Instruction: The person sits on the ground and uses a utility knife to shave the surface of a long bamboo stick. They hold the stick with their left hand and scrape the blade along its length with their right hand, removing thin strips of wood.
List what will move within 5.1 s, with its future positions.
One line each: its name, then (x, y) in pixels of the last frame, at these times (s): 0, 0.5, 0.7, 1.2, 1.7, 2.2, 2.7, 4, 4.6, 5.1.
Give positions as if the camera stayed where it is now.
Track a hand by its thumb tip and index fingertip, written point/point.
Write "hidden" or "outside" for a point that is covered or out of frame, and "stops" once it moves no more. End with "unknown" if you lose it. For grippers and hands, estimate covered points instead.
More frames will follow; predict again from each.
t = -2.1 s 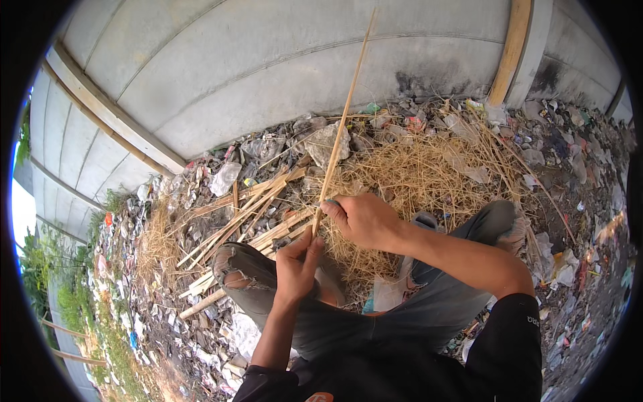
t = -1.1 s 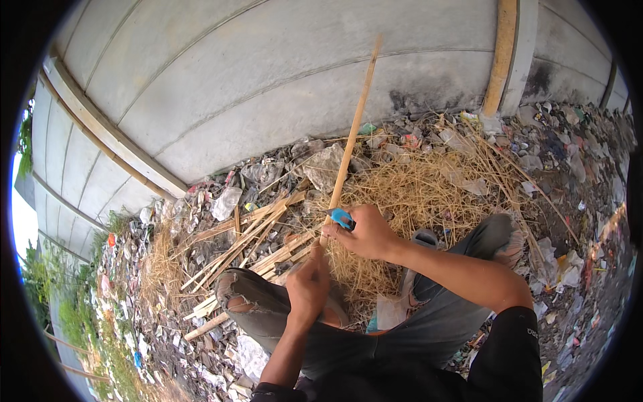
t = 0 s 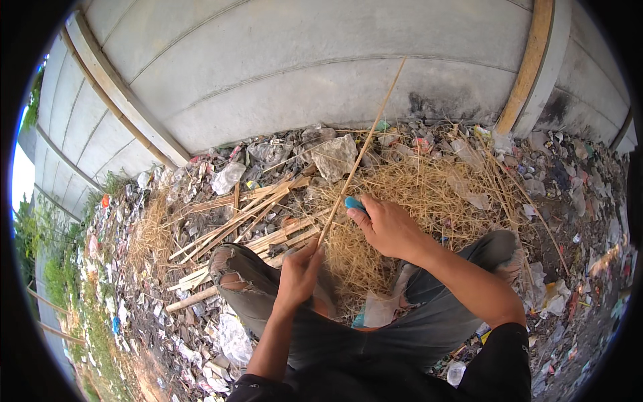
long thin bamboo stick: (352, 176) (358, 206) (344, 187) (374, 206) (342, 187) (349, 190) (368, 197) (354, 216) (340, 206) (337, 204)
blue utility knife: (356, 205) (400, 153) (339, 228) (447, 109) (370, 128) (356, 215) (446, 97) (391, 155) (345, 221) (355, 192)
left hand: (320, 253)/(317, 241) (312, 290)/(308, 275) (311, 276)/(307, 262) (305, 304)/(302, 288) (330, 260)/(325, 229) (344, 224)/(343, 201) (336, 262)/(342, 238) (343, 237)/(356, 219) (330, 229)/(343, 216) (326, 229)/(337, 215)
right hand: (352, 212)/(364, 206) (390, 156)/(397, 167) (332, 234)/(349, 231) (439, 108)/(435, 120) (349, 138)/(354, 151) (347, 222)/(367, 222) (437, 88)/(439, 114) (371, 149)/(374, 168) (339, 221)/(359, 225) (350, 197)/(372, 204)

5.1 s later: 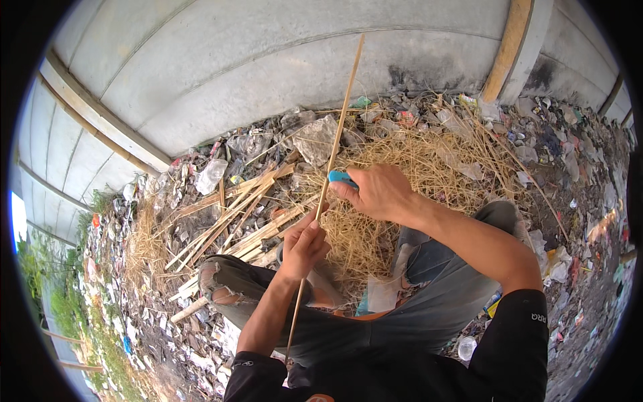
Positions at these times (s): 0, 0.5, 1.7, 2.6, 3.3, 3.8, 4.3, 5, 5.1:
long thin bamboo stick: (323, 193) (371, 198) (317, 186) (339, 202) (365, 200) (349, 202) (329, 201) (366, 201) (355, 200)
blue utility knife: (342, 178) (465, 68) (331, 202) (397, 103) (447, 82) (390, 126) (351, 177) (457, 81) (449, 86)
left hand: (314, 222)/(325, 205) (341, 245)/(353, 226) (318, 220)/(321, 202) (329, 241)/(333, 226) (340, 253)/(346, 229) (336, 235)/(350, 221) (323, 222)/(333, 204) (339, 247)/(351, 228) (335, 241)/(346, 222)
right hand: (336, 185)/(361, 188) (459, 64)/(459, 88) (323, 212)/(347, 205) (385, 102)/(405, 129) (433, 65)/(425, 79) (368, 119)/(371, 137) (342, 186)/(357, 187) (443, 71)/(444, 93) (450, 68)/(443, 89)

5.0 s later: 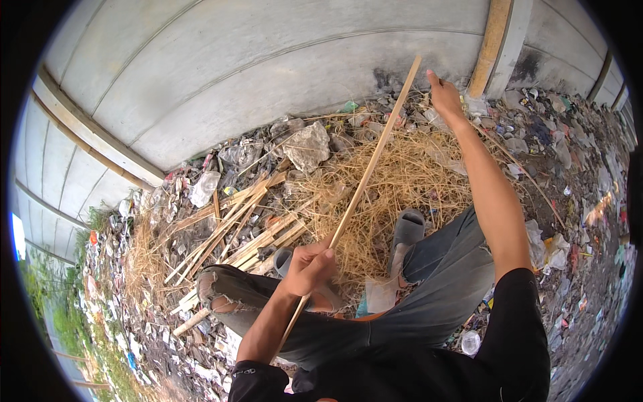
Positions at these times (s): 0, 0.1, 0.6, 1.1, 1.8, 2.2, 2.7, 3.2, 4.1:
long thin bamboo stick: (354, 204) (344, 204) (338, 210) (325, 220) (310, 220) (312, 221) (320, 216) (316, 227) (309, 228)
blue utility knife: (438, 80) (430, 85) (371, 123) (339, 170) (326, 215) (341, 150) (410, 88) (335, 177) (336, 174)
left hand: (330, 251)/(341, 231) (326, 246)/(336, 226) (327, 241)/(342, 226) (319, 234)/(334, 223) (313, 229)/(320, 221) (312, 232)/(318, 224) (315, 238)/(321, 222) (315, 238)/(321, 213) (315, 239)/(316, 215)
right hand: (424, 72)/(426, 92) (430, 68)/(424, 89) (348, 123)/(356, 140) (320, 178)/(337, 191) (315, 221)/(341, 217) (329, 163)/(358, 172) (401, 81)/(400, 107) (322, 184)/(341, 191) (328, 185)/(356, 187)

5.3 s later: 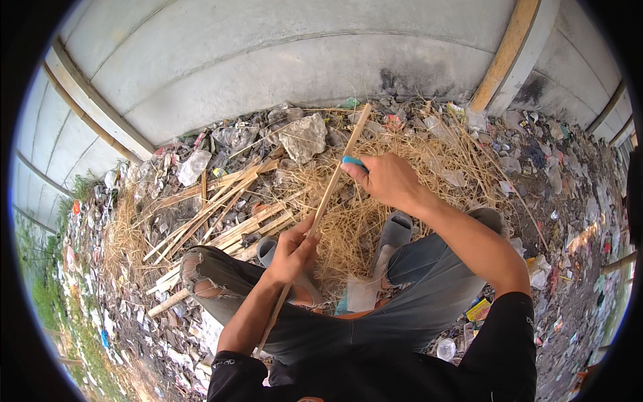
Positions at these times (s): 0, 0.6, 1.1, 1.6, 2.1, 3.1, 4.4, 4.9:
long thin bamboo stick: (318, 219) (317, 223) (321, 216) (323, 215) (317, 218) (324, 217) (328, 217) (332, 217)
blue utility knife: (354, 162) (377, 126) (384, 118) (410, 101) (369, 140) (396, 105) (371, 138) (417, 87)
left hand: (318, 236)/(319, 214) (317, 239)/(319, 216) (321, 234)/(323, 210) (322, 240)/(325, 213) (317, 236)/(322, 210) (322, 240)/(324, 214) (323, 242)/(329, 230) (326, 244)/(331, 227)
right hand: (344, 164)/(367, 175) (360, 138)/(378, 150) (371, 123)/(386, 136) (401, 95)/(412, 123) (353, 141)/(361, 162) (389, 107)/(396, 135) (378, 124)/(395, 140) (417, 83)/(429, 103)

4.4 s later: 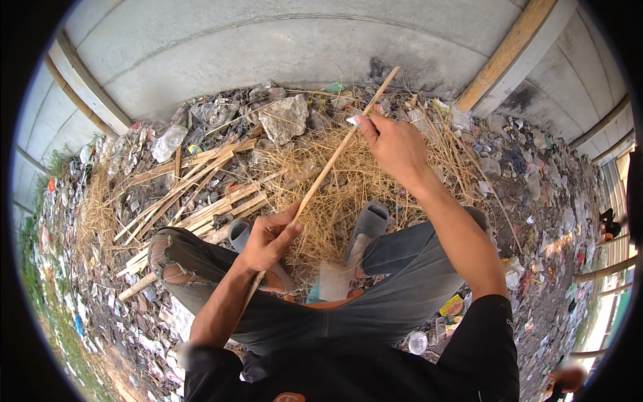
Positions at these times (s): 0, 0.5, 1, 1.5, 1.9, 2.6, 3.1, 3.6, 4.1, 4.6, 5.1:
long thin bamboo stick: (306, 201) (311, 201) (305, 200) (302, 197) (297, 189) (288, 179) (332, 193) (309, 186) (300, 185) (298, 177) (297, 170)
blue utility knife: (359, 122) (412, 77) (371, 103) (367, 94) (344, 100) (317, 133) (426, 87) (358, 112) (316, 161) (326, 126) (301, 182)
left hand: (300, 227)/(307, 214) (304, 229)/(309, 211) (300, 228)/(302, 208) (298, 221)/(303, 204) (292, 214)/(294, 191) (291, 211)/(290, 182) (301, 229)/(321, 213) (300, 224)/(301, 204) (294, 219)/(293, 200) (292, 213)/(291, 195) (290, 207)/(291, 189)
right hand: (369, 108)/(383, 127) (414, 72)/(422, 94) (375, 98)/(388, 116) (358, 99)/(369, 116) (334, 112)/(347, 126) (308, 140)/(322, 154) (407, 67)/(409, 91) (364, 108)/(373, 124) (326, 143)/(339, 152) (322, 134)/(334, 147) (302, 174)/(314, 188)

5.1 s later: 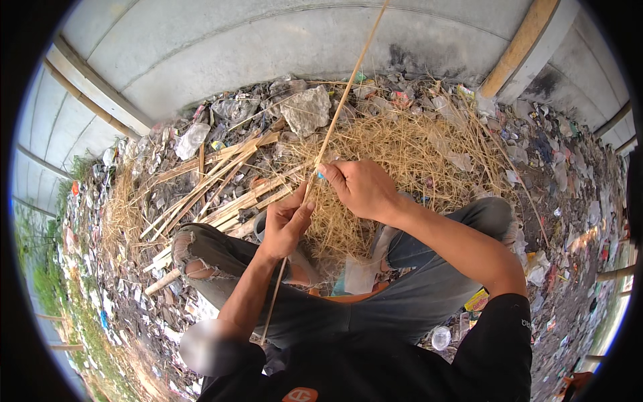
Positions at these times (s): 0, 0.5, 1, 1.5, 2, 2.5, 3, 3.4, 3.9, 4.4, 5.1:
long thin bamboo stick: (318, 163) (326, 162) (336, 169) (341, 159) (325, 163) (311, 166) (308, 169) (307, 172) (308, 168) (303, 170) (331, 162)
blue utility knife: (321, 176) (344, 158) (326, 198) (345, 182) (361, 143) (326, 178) (324, 182) (321, 179) (319, 181) (335, 146) (334, 170)
left hand: (311, 201)/(313, 183) (320, 208)/(315, 188) (323, 215)/(321, 205) (312, 207)/(329, 193) (315, 202)/(321, 182) (310, 201)/(303, 179) (305, 205)/(298, 182) (305, 206)/(299, 185) (305, 202)/(300, 182) (298, 193)/(306, 176) (321, 211)/(314, 184)
right hand: (322, 167)/(336, 181) (321, 167)/(357, 181) (335, 195)/(331, 190) (323, 186)/(336, 193) (338, 153)/(354, 161) (326, 184)/(337, 183) (324, 187)/(337, 186) (320, 186)/(332, 184) (321, 186)/(330, 179) (327, 161)/(344, 150) (321, 179)/(333, 181)

